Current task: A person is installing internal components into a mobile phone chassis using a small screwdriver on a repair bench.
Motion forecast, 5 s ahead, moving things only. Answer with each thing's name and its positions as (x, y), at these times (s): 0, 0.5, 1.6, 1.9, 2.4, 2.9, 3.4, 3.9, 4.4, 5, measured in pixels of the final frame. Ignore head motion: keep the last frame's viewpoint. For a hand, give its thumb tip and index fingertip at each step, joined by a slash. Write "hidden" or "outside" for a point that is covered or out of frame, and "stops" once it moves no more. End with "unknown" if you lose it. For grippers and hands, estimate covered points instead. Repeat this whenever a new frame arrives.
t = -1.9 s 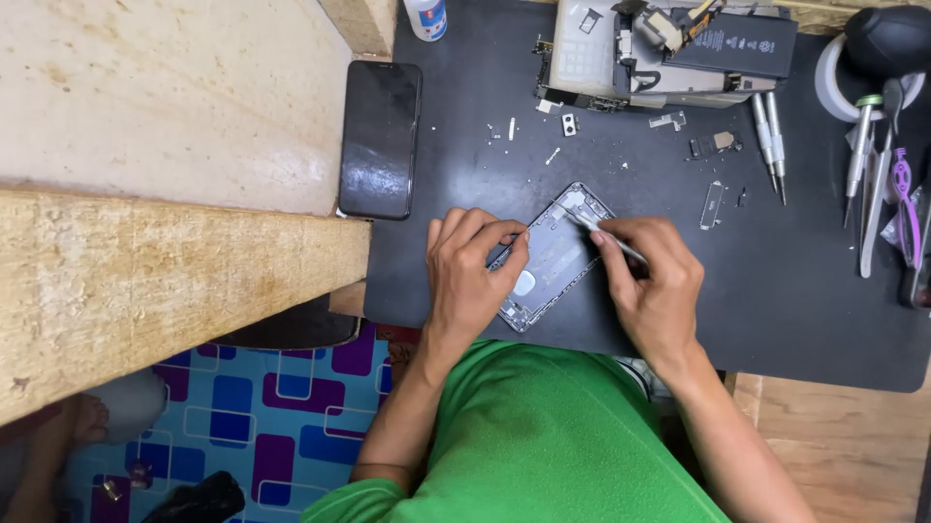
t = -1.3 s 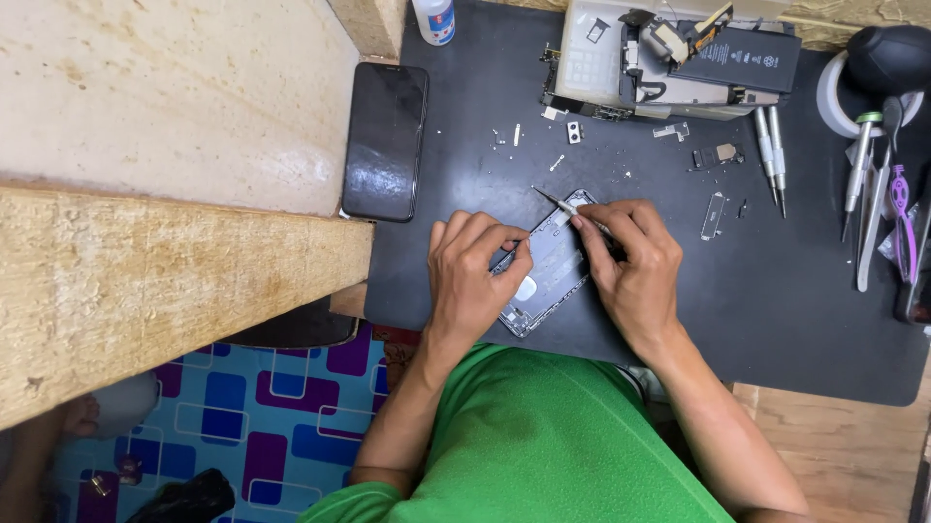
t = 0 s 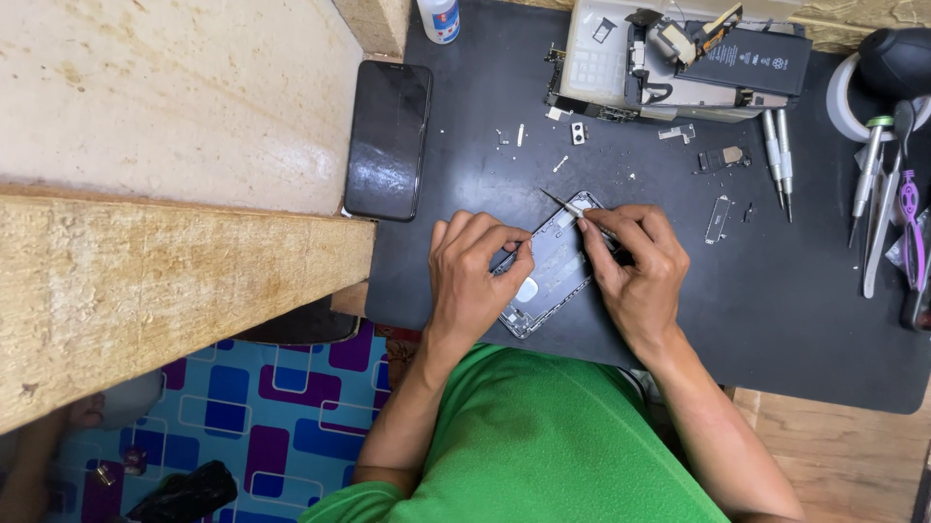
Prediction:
small silver precision screwdriver: (585, 219) (588, 222) (578, 276) (580, 277) (580, 277) (577, 275) (574, 273) (573, 274) (574, 274) (657, 296)
right hand: (584, 220)/(586, 216) (588, 222)/(588, 217) (580, 279)/(583, 273) (579, 280)/(582, 272) (578, 278)/(580, 270) (578, 275)/(577, 269) (579, 270)/(581, 273) (568, 273)/(581, 272) (569, 272)/(580, 270) (654, 290)/(655, 291)

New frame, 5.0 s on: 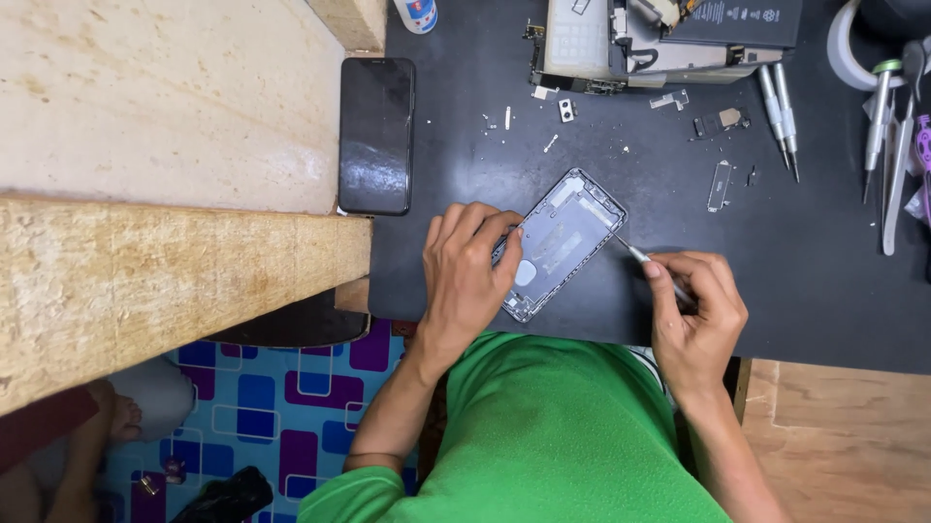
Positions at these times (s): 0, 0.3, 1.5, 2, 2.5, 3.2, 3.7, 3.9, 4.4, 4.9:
small silver precision screwdriver: (652, 266) (675, 247) (555, 131) (578, 131) (571, 192) (570, 201) (582, 186) (586, 185) (577, 187) (570, 191)
left hand: (517, 228)/(521, 219) (518, 222)/(518, 219) (516, 219)/(519, 215) (518, 221)/(522, 217) (531, 220)/(530, 209) (544, 215)/(549, 208) (556, 200)/(556, 202) (556, 198)/(560, 195) (552, 209)/(552, 182) (551, 209)/(547, 176)
right hand: (649, 261)/(650, 261) (681, 246)/(667, 237) (571, 140)/(565, 133) (588, 147)/(590, 129) (581, 204)/(579, 185) (583, 212)/(573, 198) (586, 200)/(575, 190) (583, 200)/(576, 190) (581, 199)/(572, 189) (576, 199)/(570, 188)

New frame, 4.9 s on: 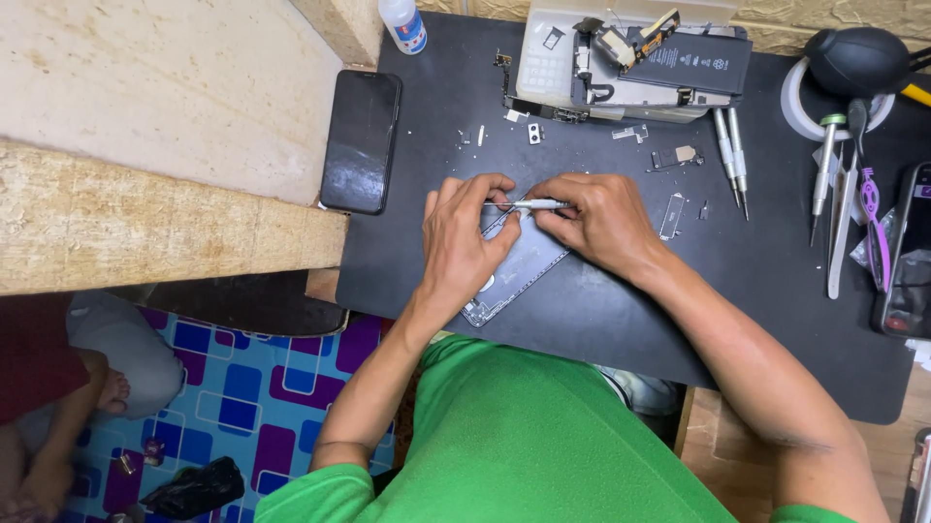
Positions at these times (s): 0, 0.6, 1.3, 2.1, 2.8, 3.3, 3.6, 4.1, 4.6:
small silver precision screwdriver: (535, 205) (570, 175) (569, 186) stops
left hand: (516, 220)/(512, 189) (517, 210)/(510, 180) (516, 204)/(513, 199) (514, 203)/(513, 200) (514, 202)/(513, 199) (514, 203)/(513, 200) (514, 203)/(513, 199) (514, 202)/(517, 167) (516, 202)/(519, 169)
right hand: (540, 213)/(535, 202) (562, 186)/(555, 161) (564, 185)/(559, 186) (563, 186)/(561, 187) (568, 179)/(565, 181) (572, 175)/(569, 182) (569, 178)/(568, 179) (565, 184)/(566, 180) (562, 185)/(563, 181)

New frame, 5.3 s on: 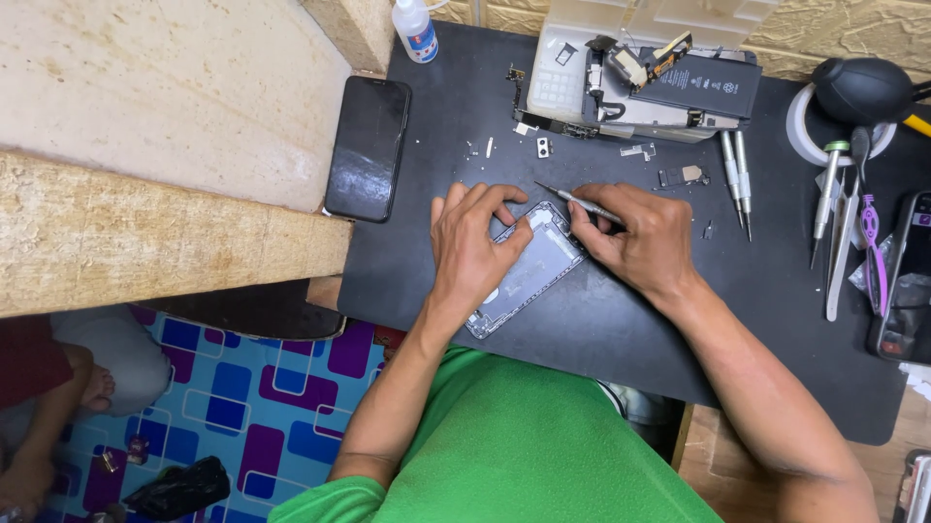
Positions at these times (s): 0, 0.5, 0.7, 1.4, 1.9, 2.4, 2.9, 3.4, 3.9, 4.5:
small silver precision screwdriver: (582, 203) (582, 204) (582, 205) (602, 193) (585, 253) (581, 251) (579, 249) stops
left hand: (524, 225)/(527, 198) (523, 224)/(522, 211) (523, 223)/(522, 212) (520, 224)/(522, 216) stops
right hand: (574, 203)/(573, 199) (574, 205)/(573, 200) (573, 206)/(573, 201) (592, 192)/(590, 184) (577, 252)/(575, 241) (575, 249)/(575, 243) (571, 246)/(569, 241) (572, 249)/(568, 242) (572, 247)/(569, 237) (571, 241)/(569, 238)

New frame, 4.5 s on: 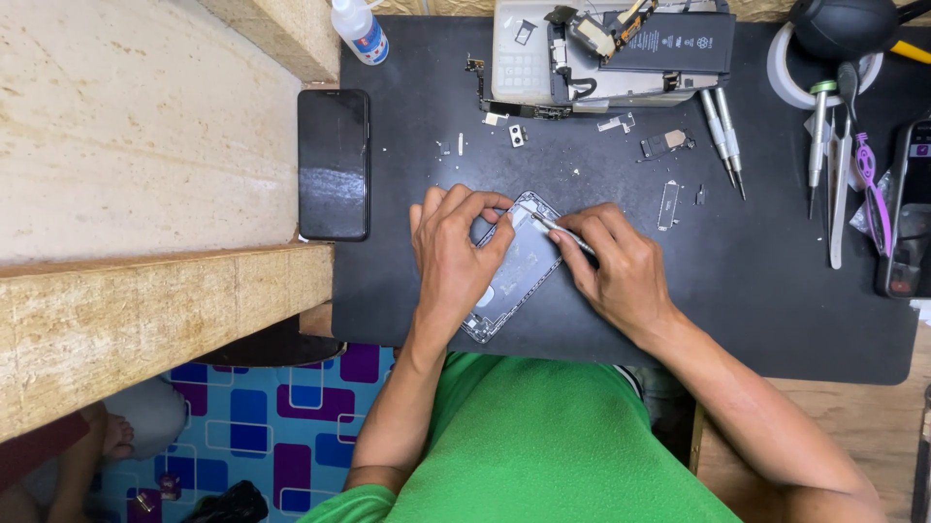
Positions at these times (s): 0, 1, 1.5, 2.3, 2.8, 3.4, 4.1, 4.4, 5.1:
small silver precision screwdriver: (561, 231) (561, 231) (560, 232) (552, 196) (546, 195) (552, 200) (560, 213) stops
left hand: (507, 218)/(510, 209) (505, 219)/(510, 211) (506, 220)/(509, 212) (503, 222)/(497, 215) (500, 220)/(498, 218) (499, 217)/(489, 184) (490, 208)/(495, 195) stops
right hand: (558, 228)/(557, 225) (556, 224)/(568, 227) (547, 231)/(567, 224) (539, 192)/(553, 196) (535, 190)/(550, 195) (548, 190)/(553, 200) (554, 197)/(560, 208) stops

